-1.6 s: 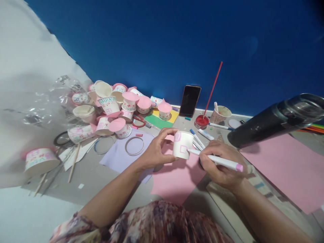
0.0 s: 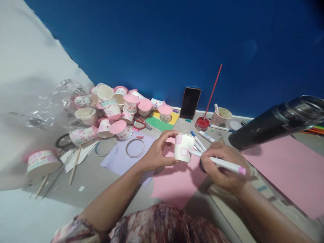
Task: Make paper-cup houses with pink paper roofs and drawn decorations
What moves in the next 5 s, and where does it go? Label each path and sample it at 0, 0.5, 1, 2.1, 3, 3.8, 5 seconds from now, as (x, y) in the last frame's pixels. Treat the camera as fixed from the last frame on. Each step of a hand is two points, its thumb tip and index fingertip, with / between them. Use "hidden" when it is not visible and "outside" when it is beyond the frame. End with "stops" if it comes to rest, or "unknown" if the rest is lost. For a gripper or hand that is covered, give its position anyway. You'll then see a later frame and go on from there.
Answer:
white paper cup with drawn window: (184, 148) (183, 147) (183, 149) (184, 149) (184, 149) (183, 146) (183, 129)
white marker with pink end: (220, 163) (220, 164) (211, 165) (215, 163) (215, 163) (230, 154) (206, 147)
left hand: (179, 162)/(180, 134) (179, 161)/(180, 134) (180, 162)/(182, 136) (179, 163)/(182, 136) (179, 162)/(182, 137) (177, 159)/(179, 134) (191, 151)/(176, 129)
right hand: (203, 155)/(206, 169) (204, 155)/(205, 171) (198, 159)/(196, 166) (201, 156)/(199, 165) (200, 155)/(201, 167) (213, 147)/(209, 144) (196, 146)/(196, 142)

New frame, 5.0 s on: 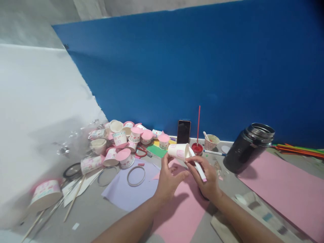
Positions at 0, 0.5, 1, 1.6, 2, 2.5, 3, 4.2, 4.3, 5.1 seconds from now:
white paper cup with drawn window: (179, 151) (168, 151) (175, 159) (183, 168) stops
white marker with pink end: (197, 165) (202, 175) (218, 147) (215, 147) (218, 144) (233, 131) (214, 155) (205, 163) (205, 163) (213, 156)
teal marker cap: (186, 146) (186, 146) (186, 146) (186, 146) (186, 146) (186, 146) hidden (190, 156) (190, 157) (206, 149)
left hand: (187, 172)/(173, 153) (170, 161)/(160, 147) (173, 167)/(172, 154) (175, 181)/(179, 166) (171, 159)/(173, 155) (184, 143)/(186, 145) (187, 146)/(187, 147) (187, 156)/(195, 155) (187, 157)/(195, 157) (178, 168)/(183, 158)
right hand: (190, 165)/(189, 162) (191, 171)/(187, 170) (214, 143)/(209, 146) (214, 142)/(212, 146) (217, 140)/(218, 144) (239, 128)/(232, 132) (215, 154)/(213, 155) (209, 165)/(204, 163) (209, 166)/(204, 163) (220, 158)/(217, 162)

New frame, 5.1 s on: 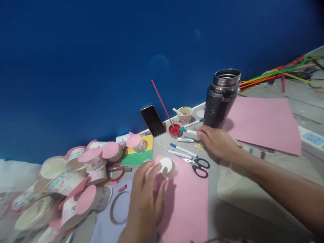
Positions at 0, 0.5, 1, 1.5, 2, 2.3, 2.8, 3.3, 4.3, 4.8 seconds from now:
white paper cup with drawn window: (168, 167) (166, 162) (155, 165) (159, 163) (170, 178) (154, 176) (162, 177) (159, 177) (154, 182) (154, 182)
white marker with pink end: (192, 132) (196, 137) (196, 136) (197, 138) (195, 139) (195, 138) (201, 139) (197, 134) (198, 138) (198, 138)
white marker with teal end: (186, 151) (186, 151) (186, 151) (186, 151) (186, 151) (186, 151) (186, 151) (186, 151) (186, 152) (185, 179)
teal marker cap: (183, 130) (189, 134) (189, 133) (189, 133) (188, 136) (187, 134) (194, 129) stops
blue marker cap: (173, 145) (173, 145) (173, 145) (173, 145) (173, 145) (173, 145) (173, 145) (173, 145) (174, 149) (166, 185)
left hand: (160, 176)/(160, 162) (164, 172)/(159, 152) (152, 176)/(145, 156) (156, 174)/(154, 159) (166, 189)/(169, 170) (153, 187)/(144, 168) (160, 186)/(157, 172) (158, 187)/(152, 171) (159, 191)/(150, 175) (167, 191)/(168, 186)
right hand: (199, 131)/(199, 136) (200, 140)/(201, 138) (194, 146)/(196, 148) (201, 140)/(204, 141) (197, 142)/(202, 141) (199, 140)/(203, 141) (203, 134)/(206, 140) (199, 137)/(200, 141) (195, 154)/(196, 153) (193, 179)/(192, 174)

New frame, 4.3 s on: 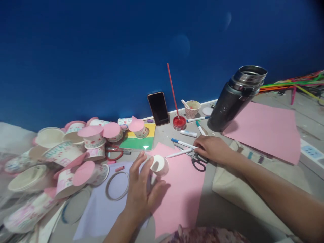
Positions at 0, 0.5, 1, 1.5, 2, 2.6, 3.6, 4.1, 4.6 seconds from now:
white paper cup with drawn window: (159, 165) (159, 165) (159, 165) (159, 165) (155, 154) (148, 154) (154, 164) (153, 169) (153, 171)
white marker with teal end: (187, 145) (191, 166) (206, 144) (187, 154) (200, 140) (221, 39) (185, 160) (183, 171) (179, 178)
blue marker cap: (175, 140) (167, 171) (147, 153) (149, 137) stops
slim white pen: (179, 153) (179, 153) (179, 153) (177, 140) (182, 139) stops
left hand: (158, 176)/(154, 160) (172, 175)/(171, 172) (144, 156)/(142, 165) (148, 180)/(152, 167) (155, 165)/(146, 143) (151, 165)/(137, 145) (163, 174)/(148, 155) (156, 180)/(150, 156) (154, 184)/(151, 157)
right hand: (195, 148)/(197, 148) (197, 169)/(195, 165) (202, 142)/(193, 146) (189, 155)/(176, 149) (192, 141)/(189, 141) (228, 31)/(198, 61) (176, 157)/(178, 158) (174, 173)/(173, 176) (170, 181)/(169, 180)

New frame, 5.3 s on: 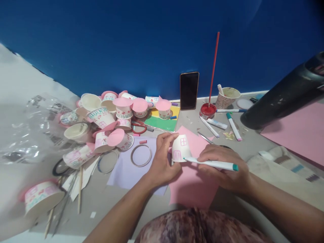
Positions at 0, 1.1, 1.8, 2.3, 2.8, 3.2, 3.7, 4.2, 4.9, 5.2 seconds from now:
white paper cup with drawn window: (181, 148) (182, 149) (184, 148) (184, 147) (185, 148) (185, 149) (184, 148) (185, 148) (184, 144) (185, 143)
white marker with teal end: (213, 163) (214, 162) (219, 163) (222, 162) (222, 163) (219, 168) (220, 167) (223, 163) (227, 164) (229, 164)
left hand: (177, 161)/(180, 136) (178, 162)/(181, 137) (178, 162)/(179, 135) (180, 161)/(179, 134) (178, 163)/(180, 135) (176, 164)/(180, 136) (179, 162)/(179, 136) (183, 161)/(178, 135) (185, 158)/(177, 133) (185, 156)/(176, 132)
right hand: (200, 164)/(198, 164) (201, 163)/(200, 163) (207, 163)/(204, 163) (210, 163)/(206, 163) (209, 163)/(206, 161) (207, 170)/(204, 169) (208, 167)/(205, 167) (210, 163)/(207, 163) (213, 165)/(210, 163) (214, 165)/(211, 162)

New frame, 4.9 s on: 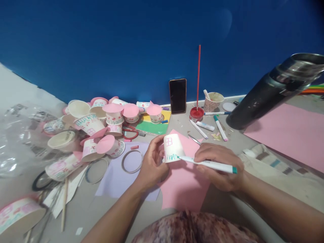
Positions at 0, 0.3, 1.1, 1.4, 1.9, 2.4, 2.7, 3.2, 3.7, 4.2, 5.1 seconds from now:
white marker with teal end: (210, 164) (212, 163) (213, 159) (214, 164) (213, 165) (195, 139) (196, 139) (204, 147) (205, 165) (200, 168) (205, 168)
left hand: (175, 161)/(167, 137) (174, 159)/(165, 136) (175, 161)/(165, 136) (176, 162)/(166, 136) (176, 163)/(167, 137) (177, 167)/(169, 136) (179, 174)/(169, 134) (172, 167)/(171, 139) (169, 164)/(166, 136) (165, 167)/(169, 139) (169, 167)/(168, 138)
right hand: (198, 165)/(194, 164) (199, 166)/(196, 163) (201, 161)/(198, 159) (202, 165)/(198, 164) (200, 167)/(198, 166) (184, 169)/(185, 134) (184, 169)/(184, 135) (193, 160)/(188, 142) (190, 165)/(188, 164) (189, 169)/(186, 170) (193, 170)/(190, 169)

